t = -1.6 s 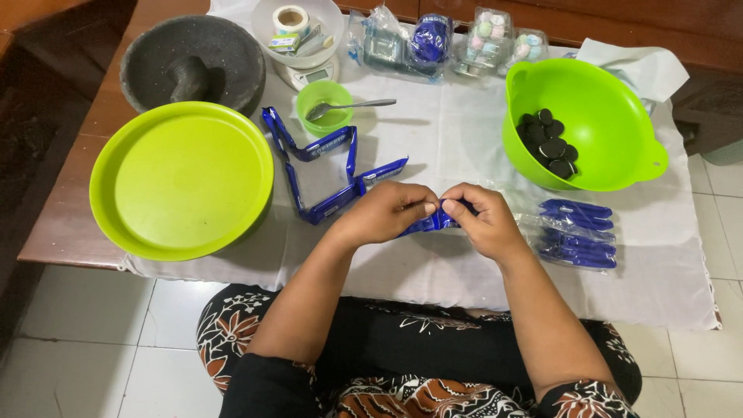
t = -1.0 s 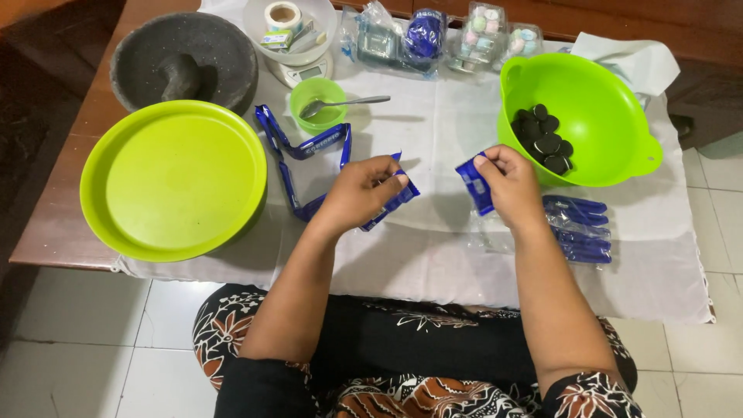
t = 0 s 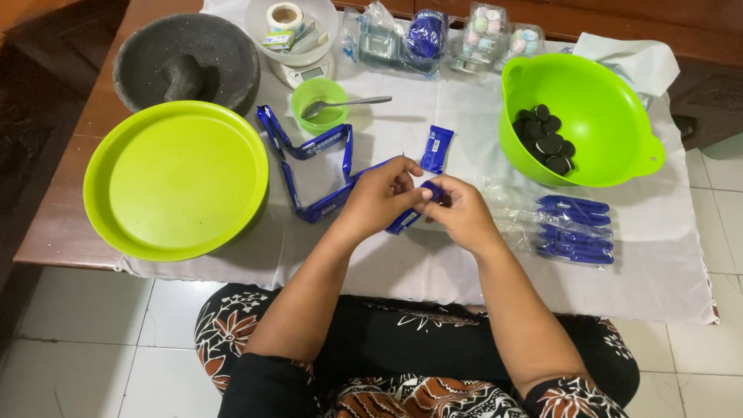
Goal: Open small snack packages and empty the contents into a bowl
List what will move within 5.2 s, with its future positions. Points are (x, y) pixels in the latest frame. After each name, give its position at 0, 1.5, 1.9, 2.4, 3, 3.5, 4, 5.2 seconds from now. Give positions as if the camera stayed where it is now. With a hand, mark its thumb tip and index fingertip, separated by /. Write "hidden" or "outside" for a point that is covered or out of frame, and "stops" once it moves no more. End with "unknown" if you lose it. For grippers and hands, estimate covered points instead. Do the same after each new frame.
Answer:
strip of blue snack packets: (319, 192) (316, 185) (307, 186) (308, 185) (316, 183) (331, 178) (342, 181) (312, 170)
blue snack packet: hidden (448, 209) (469, 195) (451, 159) stops
blue snack packet: hidden hidden hidden hidden hidden hidden (446, 211) (421, 148)
left hand: (422, 197)/(420, 179) (428, 201)/(430, 207) (408, 186)/(414, 192) (401, 194)/(414, 192) (399, 196)/(397, 186) (409, 211)/(413, 205) (426, 201)/(430, 209) (387, 160)/(391, 159)
right hand: (417, 206)/(421, 192) (450, 192)/(448, 207) (469, 173)/(472, 178) (461, 138)/(468, 133) (447, 185)/(452, 177) (435, 216)/(434, 200) (441, 195)/(435, 206) (415, 115)/(421, 111)

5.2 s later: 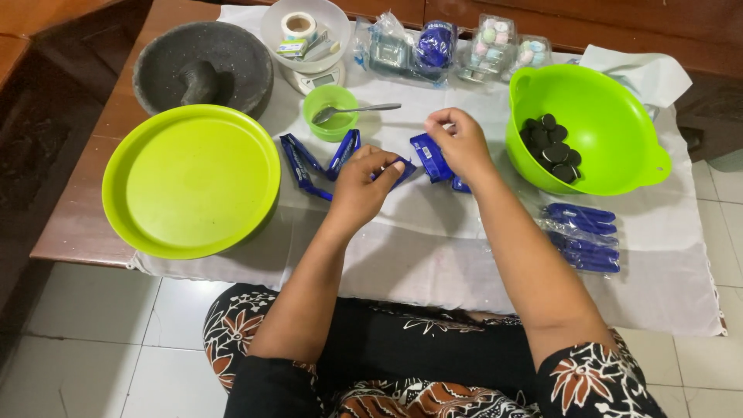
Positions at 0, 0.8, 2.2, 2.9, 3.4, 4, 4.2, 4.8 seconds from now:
strip of blue snack packets: (325, 176) (355, 191) (359, 178) (364, 176) (394, 184) (388, 185) (386, 182) (384, 172)
blue snack packet: hidden (438, 227) (471, 182) (460, 152) stops
blue snack packet: hidden hidden hidden hidden hidden (451, 218) (454, 212) (464, 163)
left hand: (399, 168)/(402, 167) (422, 232)/(421, 231) (409, 182)/(415, 185) (403, 180)/(399, 168) (392, 209)/(395, 199) (412, 217)/(405, 230) (413, 210)/(420, 219) (395, 185)/(397, 198)
right hand: (425, 125)/(431, 121) (428, 238)/(424, 207) (467, 151)/(473, 154) (400, 203)/(400, 168) (455, 191)/(478, 164) (424, 208)/(425, 218) (431, 198)/(432, 213) (458, 130)/(461, 132)

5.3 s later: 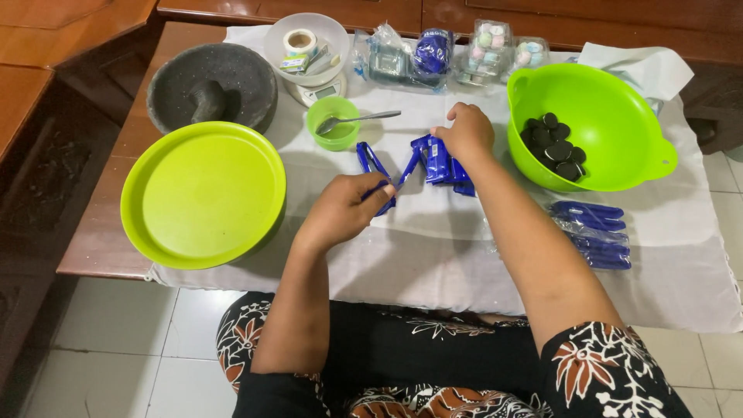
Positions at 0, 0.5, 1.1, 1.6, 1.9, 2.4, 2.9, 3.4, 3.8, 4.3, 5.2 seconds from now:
strip of blue snack packets: (381, 180) (392, 189) (378, 198) (378, 195) (387, 196) (387, 198) (396, 195) (405, 198) (389, 211) (392, 208) (370, 184)
blue snack packet: hidden hidden (431, 225) (439, 224) (486, 196) (443, 153) (436, 155) stops
blue snack packet: hidden hidden hidden hidden hidden hidden hidden hidden (436, 233) (434, 226) (412, 164)
left hand: (384, 189)/(391, 199) (413, 196)/(420, 162) (408, 233)/(406, 234) (419, 223)/(422, 230) (388, 195)/(397, 202) (399, 198)/(401, 201) (407, 179)/(420, 165) (395, 216)/(401, 208) (414, 232)/(421, 232) (414, 206)/(423, 217) (365, 171)/(374, 170)
right hand: (437, 132)/(452, 121) (398, 219)/(403, 212) (417, 236)/(412, 211) (433, 215)/(431, 224) (488, 180)/(482, 187) (442, 126)/(452, 125) (404, 223)/(394, 179) (466, 193)/(499, 157) (425, 232)/(429, 227) (435, 211)/(431, 218) (410, 140)/(423, 128)

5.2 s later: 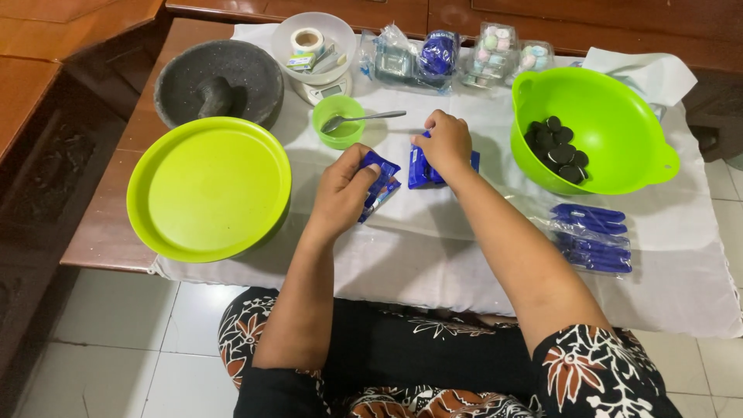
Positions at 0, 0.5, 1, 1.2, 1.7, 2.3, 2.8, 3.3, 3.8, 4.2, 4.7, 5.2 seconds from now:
strip of blue snack packets: (377, 183) (413, 191) (422, 232) (422, 233) (422, 228) (378, 199) (374, 198) (409, 204) (421, 229) (419, 229) (366, 193) (407, 163)
blue snack packet: hidden hidden (442, 226) (445, 230) (450, 222) (461, 159) (431, 158) (445, 155) stops
blue snack packet: hidden hidden hidden hidden hidden hidden hidden hidden (441, 223) (447, 230) (503, 200) (459, 155)
left hand: (373, 170)/(381, 170) (425, 195)/(427, 159) (421, 233)/(428, 226) (420, 233)/(426, 228) (431, 216)/(434, 224) (386, 166)/(392, 171) (387, 163)/(392, 170) (413, 179)/(419, 153) (420, 230)/(429, 224) (425, 223)/(433, 225) (368, 156)/(374, 158) (400, 145)/(401, 136)
right hand: (416, 141)/(428, 130) (410, 214)/(412, 190) (431, 235)/(427, 210) (434, 232)/(436, 232) (446, 213)/(443, 223) (458, 128)/(464, 135) (423, 136)/(442, 121) (410, 195)/(413, 178) (428, 227)/(426, 200) (442, 215)/(441, 230) (509, 173)/(504, 188) (473, 126)/(472, 132)

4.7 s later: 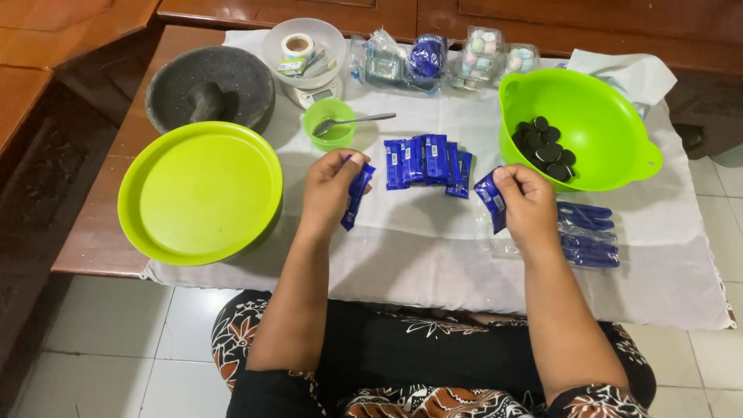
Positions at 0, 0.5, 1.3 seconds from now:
strip of blue snack packets: (356, 195) (398, 165) (401, 154)
blue snack packet: (492, 200) (450, 156) (434, 151)
left hand: (358, 159)/(364, 160) (391, 148)/(391, 138) (407, 144)/(399, 135)
right hand: (498, 173)/(493, 188) (463, 127)/(462, 133) (446, 125)/(448, 124)

